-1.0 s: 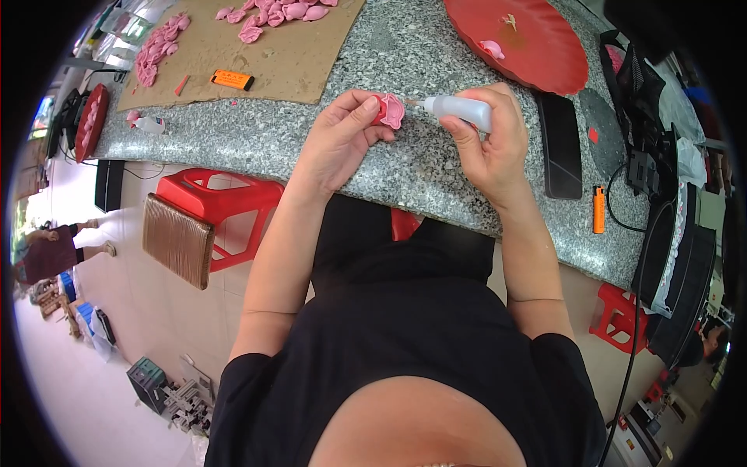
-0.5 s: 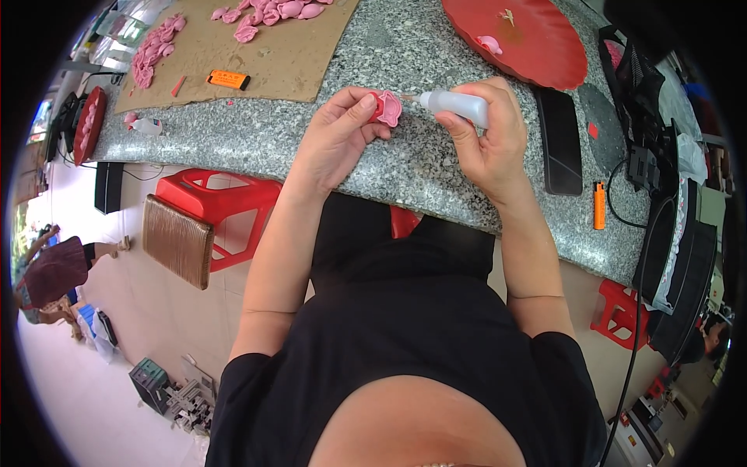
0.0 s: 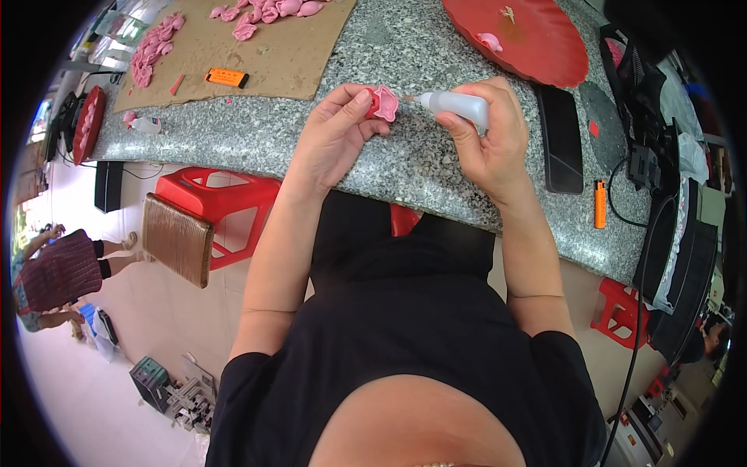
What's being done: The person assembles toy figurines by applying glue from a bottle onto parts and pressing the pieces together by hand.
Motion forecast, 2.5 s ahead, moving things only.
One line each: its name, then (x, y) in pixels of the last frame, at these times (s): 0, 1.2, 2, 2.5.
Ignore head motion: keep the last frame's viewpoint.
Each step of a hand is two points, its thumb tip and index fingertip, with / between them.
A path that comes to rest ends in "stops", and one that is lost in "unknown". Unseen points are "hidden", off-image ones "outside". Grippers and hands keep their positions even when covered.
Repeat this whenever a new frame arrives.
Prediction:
right hand: (435, 114)/(461, 90) (430, 120)/(454, 96) (428, 129)/(451, 103) (432, 127)/(454, 102)

